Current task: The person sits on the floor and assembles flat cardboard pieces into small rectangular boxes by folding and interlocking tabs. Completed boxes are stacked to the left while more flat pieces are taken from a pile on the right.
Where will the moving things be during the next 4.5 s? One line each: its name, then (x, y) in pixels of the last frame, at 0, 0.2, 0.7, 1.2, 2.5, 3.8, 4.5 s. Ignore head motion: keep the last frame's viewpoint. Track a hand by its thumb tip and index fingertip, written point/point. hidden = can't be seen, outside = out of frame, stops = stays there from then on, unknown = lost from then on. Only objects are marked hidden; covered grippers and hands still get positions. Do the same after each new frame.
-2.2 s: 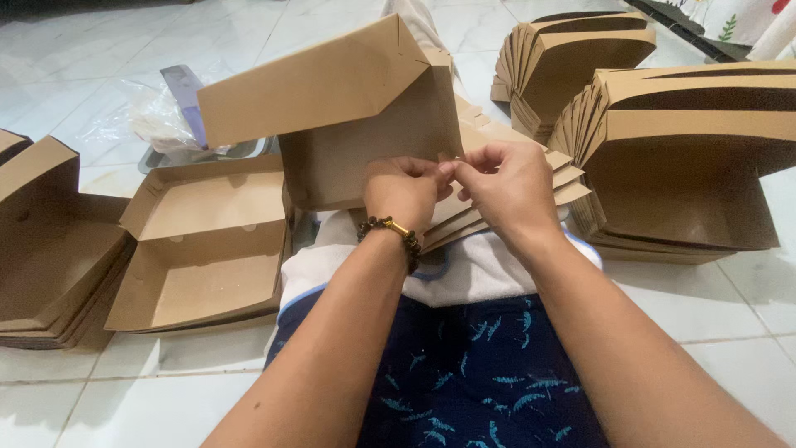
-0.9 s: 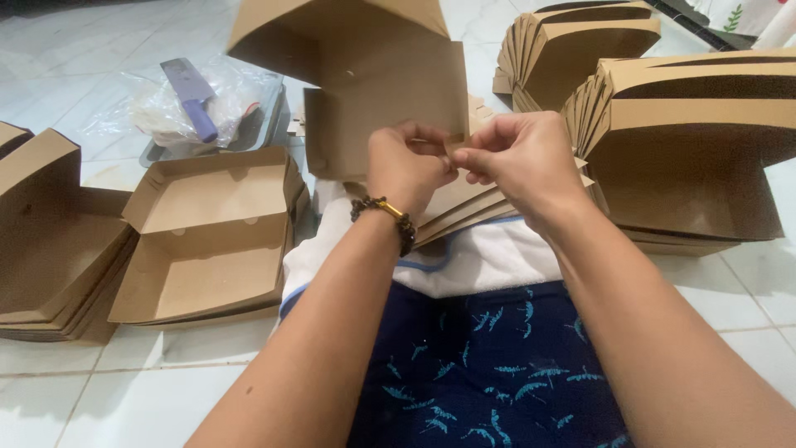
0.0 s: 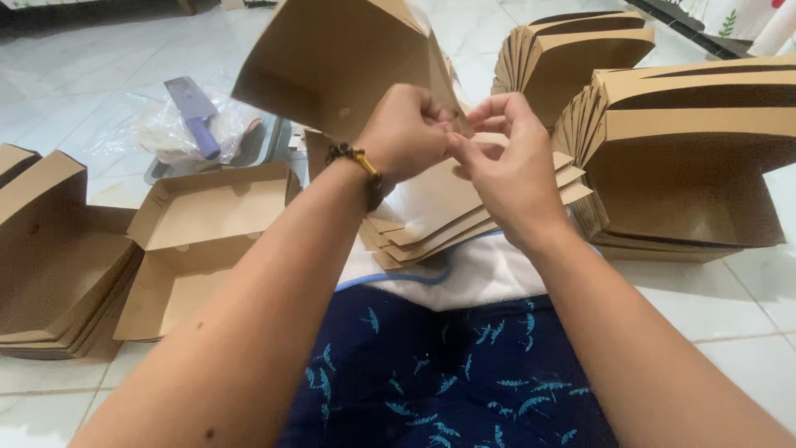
brown cardboard clamshell box: (348, 68) (344, 56) (342, 95) (320, 176) (405, 201) (401, 136) (340, 114)
left hand: (455, 138)/(446, 133) (464, 114)/(461, 119) (472, 115)/(459, 118) (388, 95)/(385, 88) (325, 143)/(312, 114) (292, 122)/(379, 137) (255, 112)/(329, 88)
right hand: (448, 134)/(470, 118) (458, 131)/(490, 104) (470, 112)/(475, 104) (413, 133)/(428, 121) (481, 108)/(484, 114) (565, 96)/(552, 103) (418, 134)/(442, 172)

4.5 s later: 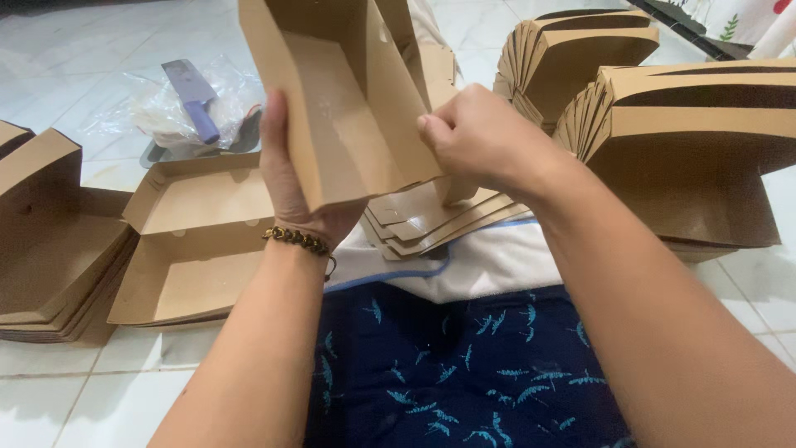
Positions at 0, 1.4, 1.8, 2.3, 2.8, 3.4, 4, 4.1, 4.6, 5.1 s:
brown cardboard clamshell box: (348, 100) (419, 187) (362, 170) (166, 140) (209, 204) (198, 211) (201, 218) stops
brown cardboard box blank: (417, 203) (417, 203) (417, 203) (417, 203) (417, 203) (417, 203) (417, 203) (417, 203) (417, 203) (408, 132)
left hand: (263, 93)/(338, 72) (386, 128)/(381, 134) (304, 114)/(311, 110) (94, 147)/outside (115, 267)/(119, 215) (192, 268)/(189, 251) (229, 229)/(227, 236) (252, 199)/(252, 203) (379, 212)/(353, 184) (391, 221)/(353, 167)
right hand: (426, 124)/(448, 163) (470, 155)/(456, 146) (407, 124)/(381, 104) (254, 237)/(229, 221) (242, 284)/(233, 282) (232, 287)/(199, 287) (235, 237)/(223, 229) (286, 197)/(274, 185) (396, 242)/(404, 201) (437, 151)/(437, 160)

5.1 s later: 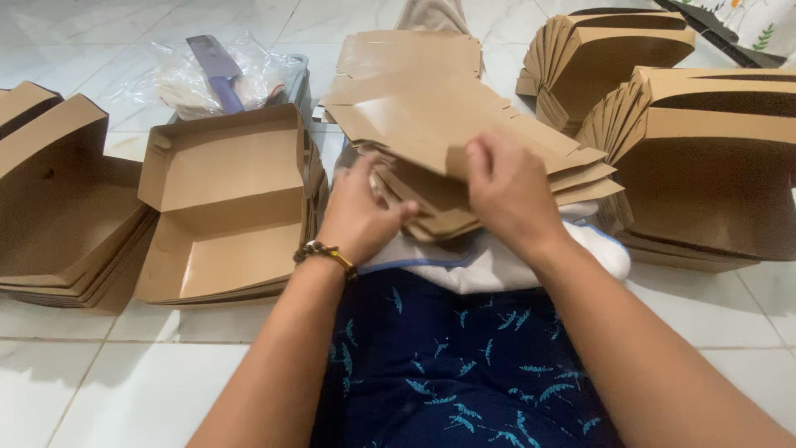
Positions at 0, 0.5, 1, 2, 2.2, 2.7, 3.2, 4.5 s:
brown cardboard box blank: (442, 122) (425, 107) (429, 66) (457, 63) (428, 61) (426, 79) (411, 67) (403, 66)
left hand: (412, 214)/(376, 156) (344, 152)/(350, 104) (395, 83)/(379, 82) (460, 108)/(462, 102) (469, 116)/(459, 110) (463, 137)/(456, 136) (470, 108)/(460, 115) (490, 130)/(474, 139)
right hand: (468, 144)/(467, 153) (520, 101)/(503, 130) (472, 158)/(487, 133) (485, 127)/(476, 145) (485, 127)/(495, 151) (478, 136)/(494, 153) (496, 117)/(497, 119) (513, 120)/(507, 160)

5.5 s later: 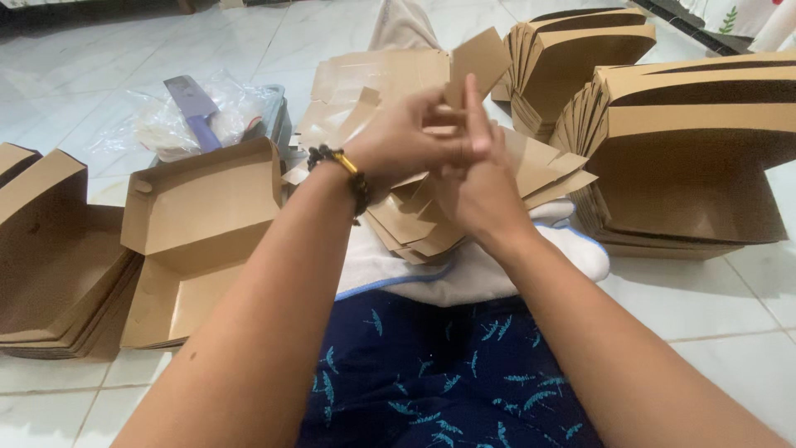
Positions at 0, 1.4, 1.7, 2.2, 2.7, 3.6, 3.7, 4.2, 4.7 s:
brown cardboard box blank: (398, 124) (401, 149) (399, 155) (394, 152) (394, 148) (386, 155) (381, 162) (381, 170) (386, 166)
left hand: (492, 150)/(469, 101) (469, 148)/(467, 136) (472, 142)/(465, 135) (473, 134)/(469, 136) (470, 135)/(465, 137) (459, 143)/(447, 142) (457, 146)/(444, 145) (463, 148)/(455, 147) (476, 151)/(474, 147)
right hand: (428, 156)/(483, 81) (509, 129)/(519, 121) (493, 134)/(518, 110) (481, 127)/(506, 99) (483, 126)/(508, 106) (489, 133)/(498, 93) (489, 143)/(490, 112) (482, 160)/(481, 135) (504, 134)/(488, 151)

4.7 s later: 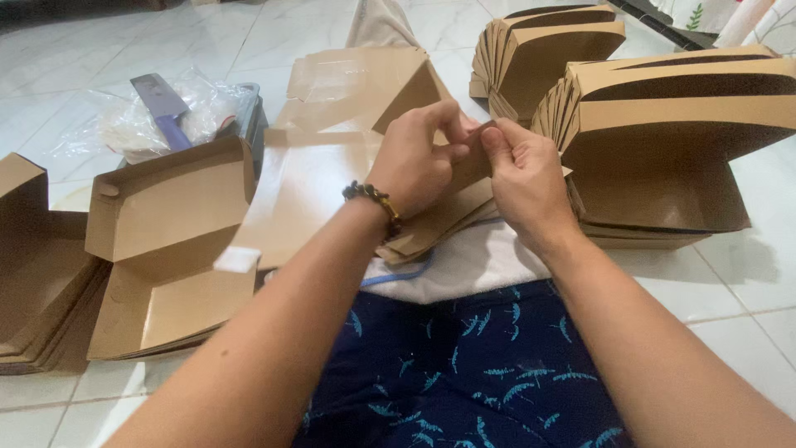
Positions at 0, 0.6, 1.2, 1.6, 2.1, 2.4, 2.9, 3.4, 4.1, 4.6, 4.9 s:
brown cardboard box blank: (367, 162) (422, 124) (431, 114) (431, 107) (430, 107) (430, 110) (429, 118) (444, 82) (424, 121) (380, 116) (377, 116)
left hand: (456, 147)/(454, 143) (423, 74)/(432, 82) (455, 128)/(443, 127) (453, 121)/(445, 123) (447, 120)/(440, 131) (450, 122)/(449, 133) (452, 124)/(457, 139) (460, 117)/(463, 84) (331, 173)/(346, 174) (500, 163)/(444, 189) (455, 173)/(443, 175)
right hand: (483, 128)/(468, 146) (457, 133)/(476, 93) (472, 131)/(488, 127) (476, 120)/(485, 125) (473, 130)/(475, 176) (492, 130)/(473, 189) (497, 118)/(481, 176) (508, 120)/(471, 150) (506, 153)/(495, 161) (482, 151)/(458, 163) (500, 151)/(460, 166)

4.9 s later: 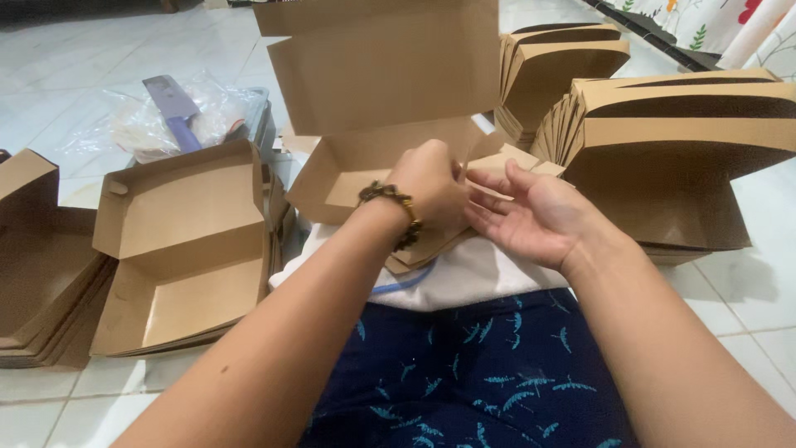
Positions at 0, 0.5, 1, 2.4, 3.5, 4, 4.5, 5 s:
brown cardboard box blank: (392, 124) (398, 137) (380, 131) (388, 121) (387, 133) (418, 130) (407, 148) (403, 150)
left hand: (466, 183)/(454, 184) (458, 184)/(448, 187) (444, 165)/(437, 176) (448, 163)/(439, 166) (455, 158)/(445, 169) (457, 215)/(439, 202) (383, 179)/(386, 182) (426, 230)/(425, 221)
right hand: (511, 164)/(470, 177) (486, 163)/(478, 160) (451, 168)/(474, 152) (463, 151)/(449, 166) (467, 168)/(459, 158) (519, 166)/(488, 157) (495, 191)/(494, 181) (498, 170)/(474, 173)

